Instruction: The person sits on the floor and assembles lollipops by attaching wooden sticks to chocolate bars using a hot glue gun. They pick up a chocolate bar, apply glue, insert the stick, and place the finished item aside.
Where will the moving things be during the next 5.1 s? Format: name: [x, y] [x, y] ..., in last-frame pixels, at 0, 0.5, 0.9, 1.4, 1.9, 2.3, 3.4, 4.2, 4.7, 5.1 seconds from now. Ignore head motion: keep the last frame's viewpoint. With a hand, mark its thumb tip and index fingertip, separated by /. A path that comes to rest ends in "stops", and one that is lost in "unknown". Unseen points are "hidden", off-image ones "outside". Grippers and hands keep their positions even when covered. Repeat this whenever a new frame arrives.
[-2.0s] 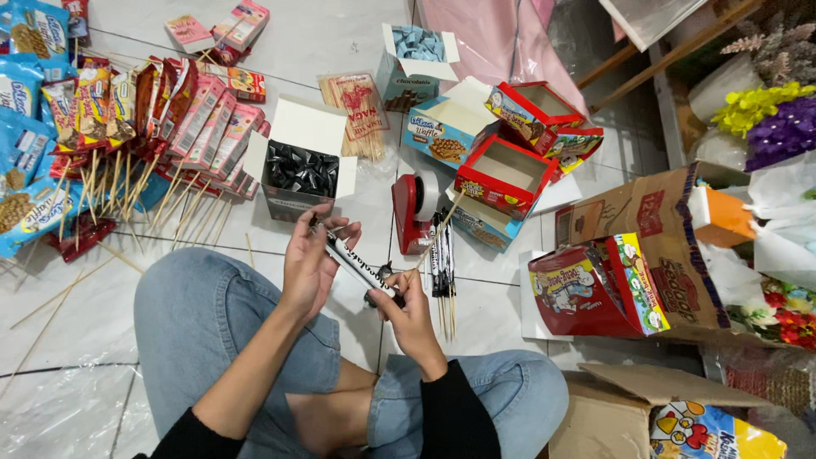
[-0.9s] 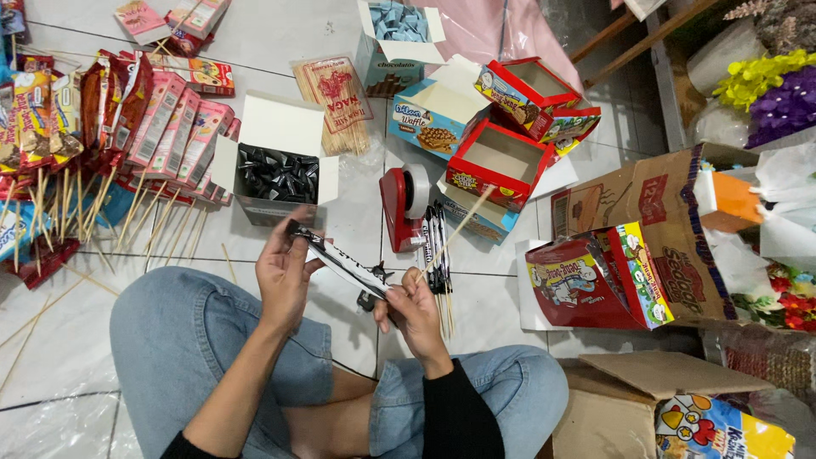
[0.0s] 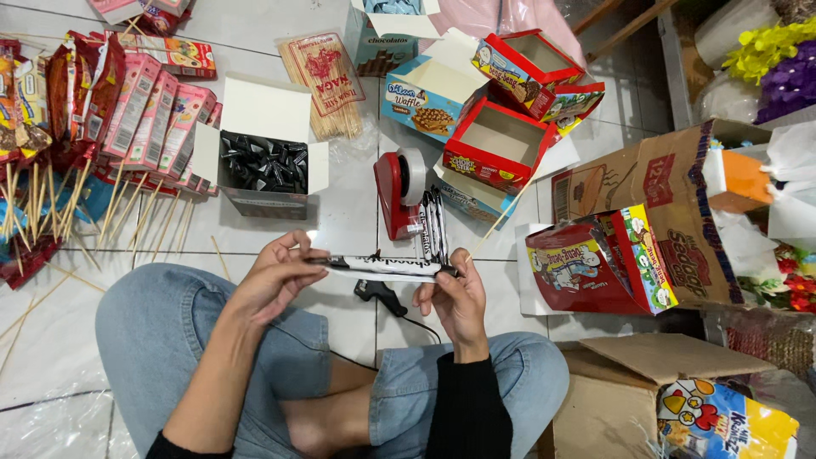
black and white wrapped chocolate stick: [385, 268] [389, 279] [398, 269] [400, 282] [327, 219] [362, 233] [392, 270] [403, 277] [306, 187] [301, 182]
wooden skewer: [506, 212] [471, 204] [489, 227] [520, 225] [425, 211] [450, 200] [482, 203] [537, 208] [332, 233] [328, 233]
left hand: [318, 269]/[306, 253] [378, 294]/[388, 274] [385, 280]/[392, 270] [390, 315]/[400, 284] [348, 249]/[334, 213] [359, 271]/[362, 230] [377, 279]/[387, 254] [374, 313]/[382, 294] [337, 251]/[308, 202] [336, 247]/[305, 198]
right hand: [439, 275]/[460, 269] [408, 268]/[433, 264] [424, 245]/[435, 260] [433, 234]/[451, 250] [352, 278]/[385, 270] [384, 271]/[408, 261] [409, 258]/[439, 261] [442, 245]/[467, 258] [358, 281]/[346, 294] [351, 284]/[341, 297]

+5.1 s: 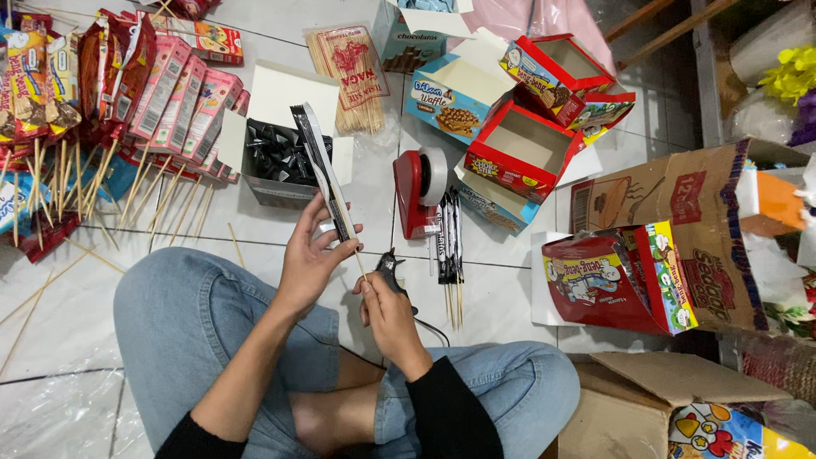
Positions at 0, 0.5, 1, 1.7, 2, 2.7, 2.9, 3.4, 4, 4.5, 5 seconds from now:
black and white wrapped chocolate stick: [324, 176] [333, 182] [331, 182] [373, 200] [385, 209] [380, 203] [374, 198] [361, 191] [350, 187] stops
wooden skewer: [347, 229] [351, 236] [352, 253] [366, 268] [371, 275] [367, 271] [365, 269] [360, 262] [360, 261] [365, 266] [358, 251]
black hot glue gun: [389, 272] [389, 272] [383, 277] [416, 256] [421, 255] [413, 255] [409, 257] [398, 261] [400, 261] [410, 257] [397, 266]
left hand: [354, 245]/[326, 193] [354, 245]/[332, 195] [350, 245]/[330, 197] [365, 267]/[359, 216] [369, 272]/[370, 222] [365, 268]/[365, 220] [363, 264]/[360, 215] [356, 258]/[349, 210] [357, 254]/[344, 206] [366, 267]/[343, 205] [360, 263]/[338, 203]
right hand: [366, 283]/[355, 296] [364, 291]/[351, 302] [396, 305]/[406, 280] [407, 287]/[396, 274] [410, 286]/[401, 278] [405, 289]/[397, 282] [403, 291]/[395, 285] [399, 297]/[391, 291] [396, 292]/[384, 277] [364, 289]/[384, 263] [386, 286]/[386, 288]

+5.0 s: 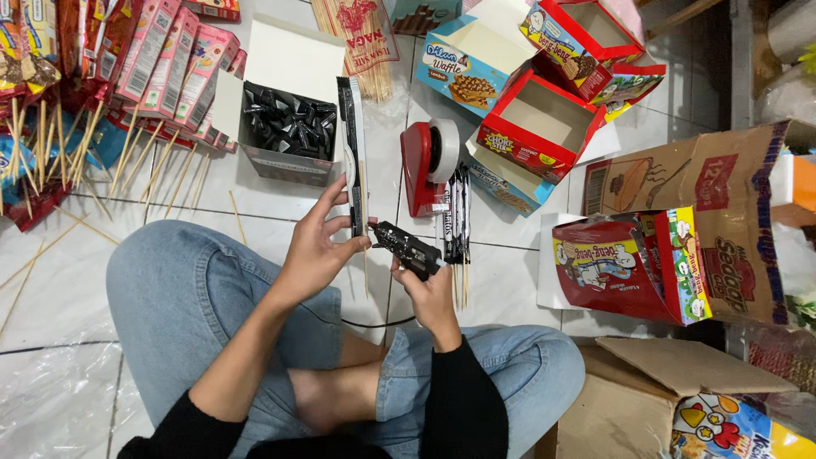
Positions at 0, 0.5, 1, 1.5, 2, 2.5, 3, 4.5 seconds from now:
black and white wrapped chocolate stick: [352, 158] [354, 158] [338, 152] [330, 148] [364, 167] [368, 169] [382, 178] [344, 156]
wooden skewer: [363, 229] [366, 228] [360, 232] [357, 230] [372, 241] [376, 241] [386, 238] [371, 240]
black hot glue gun: [405, 249] [401, 249] [415, 242] [393, 260] [401, 263] stops
left hand: [365, 242]/[342, 177] [365, 243]/[346, 176] [363, 237]/[335, 170] [360, 235]/[329, 168] [373, 256]/[355, 189] [376, 256]/[363, 188] [380, 261]/[371, 193] [372, 243]/[342, 174]
right hand: [392, 268]/[392, 269] [393, 270]/[390, 273] [408, 265]/[401, 248] [405, 285]/[412, 261] [394, 242]/[396, 230] [424, 235]/[415, 239] [396, 238]/[393, 246] [370, 267]/[374, 264]

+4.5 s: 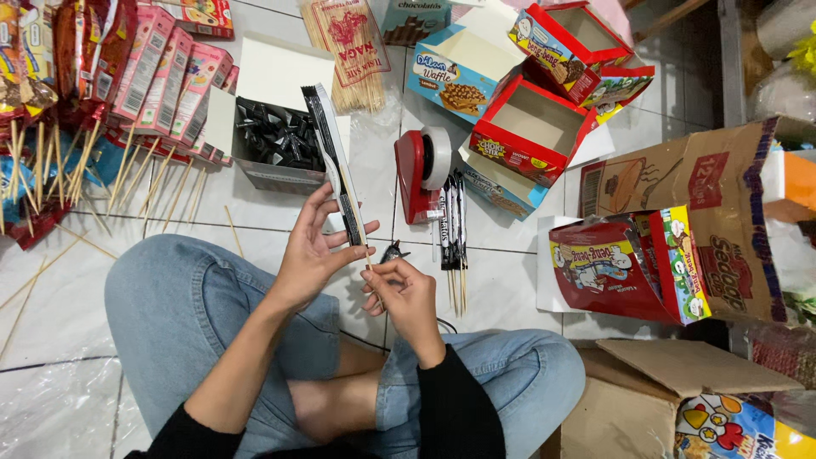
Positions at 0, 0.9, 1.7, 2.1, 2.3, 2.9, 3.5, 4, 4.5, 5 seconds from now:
black and white wrapped chocolate stick: [335, 167] [304, 189] [312, 191] [316, 196] [314, 197] [389, 254] [398, 287] [384, 319] [330, 208] [322, 208]
wooden skewer: [365, 249] [333, 251] [343, 256] [352, 262] [351, 261] [357, 324] [342, 350] [314, 363] [376, 263] [368, 259]
left hand: [365, 252]/[334, 185] [330, 215]/[311, 202] [332, 213]/[321, 203] [344, 218]/[333, 210] [340, 218]/[329, 215] [391, 281]/[388, 260] [392, 307]/[403, 290] [375, 341]/[385, 329] [350, 219]/[332, 215] [341, 215]/[325, 216]
right hand: [365, 275]/[369, 272] [344, 284]/[346, 289] [352, 282]/[356, 276] [358, 269]/[358, 259] [360, 264]/[356, 255] [388, 254]/[384, 232] [431, 241]/[439, 215] [433, 280]/[438, 281] [370, 262]/[377, 245] [373, 258]/[369, 256]

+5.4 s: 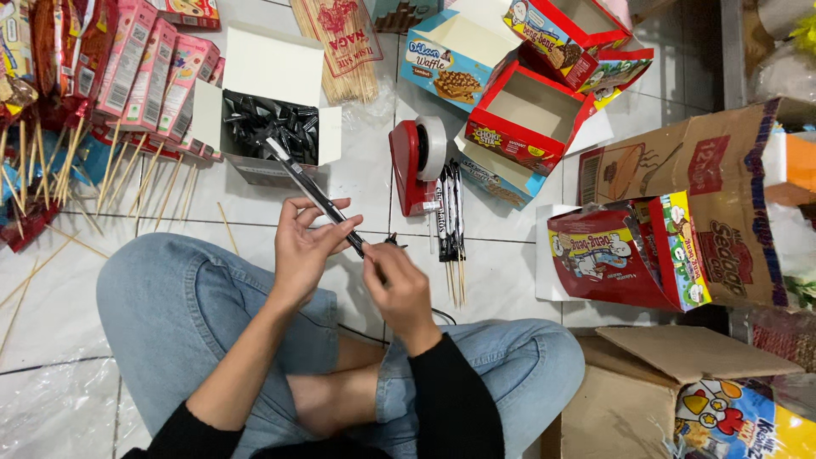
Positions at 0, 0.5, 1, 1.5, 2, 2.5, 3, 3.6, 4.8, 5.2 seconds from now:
black and white wrapped chocolate stick: [316, 196] [346, 222] [359, 232] [356, 230] [353, 228] [354, 228] [351, 225] [359, 223] [356, 225] [350, 221]
wooden skewer: [366, 258] [372, 316] [373, 323] [373, 322] [371, 319] [372, 320] [370, 318] [394, 311] [381, 314] [376, 308]
left hand: [352, 222]/[324, 203] [361, 267]/[360, 223] [364, 270]/[372, 228] [363, 269]/[370, 226] [359, 265]/[366, 225] [361, 267]/[368, 225] [359, 266]/[366, 224] [376, 264]/[372, 224] [365, 262]/[368, 223] [359, 256]/[361, 217]
right hand: [364, 255]/[361, 253] [388, 263]/[404, 253] [400, 252]/[406, 258] [398, 254]/[408, 260] [402, 255]/[409, 261] [395, 255]/[404, 261] [393, 262]/[398, 268] [413, 247]/[402, 248] [403, 251]/[407, 257] [403, 251]/[410, 255]

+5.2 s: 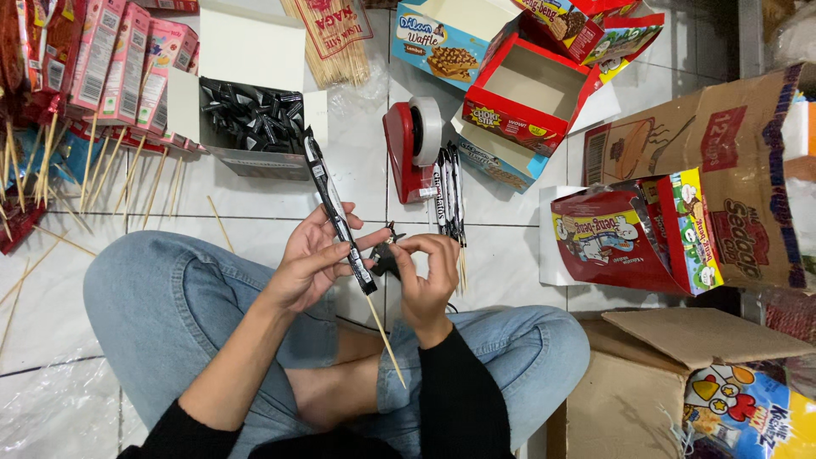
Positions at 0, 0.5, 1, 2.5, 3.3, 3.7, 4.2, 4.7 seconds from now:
black and white wrapped chocolate stick: [339, 212] [343, 213] [338, 212] [321, 187] [351, 196] [357, 199] [370, 224] [369, 228]
wooden skewer: [370, 302] [372, 305] [368, 304] [365, 272] [356, 288] [357, 288] [356, 306] [354, 309]
left hand: [349, 248]/[351, 207] [353, 254]/[356, 211] [350, 252]/[353, 208] [341, 226]/[332, 185] [356, 241]/[349, 206] [360, 243]/[354, 209] [367, 260]/[368, 227] [372, 264]/[371, 230]
right hand: [395, 242]/[403, 246] [392, 242]/[398, 246] [390, 245]/[394, 245] [422, 219]/[425, 217] [436, 194]/[434, 200] [427, 202]/[430, 204] [383, 234]/[381, 229] [355, 245]/[355, 231]

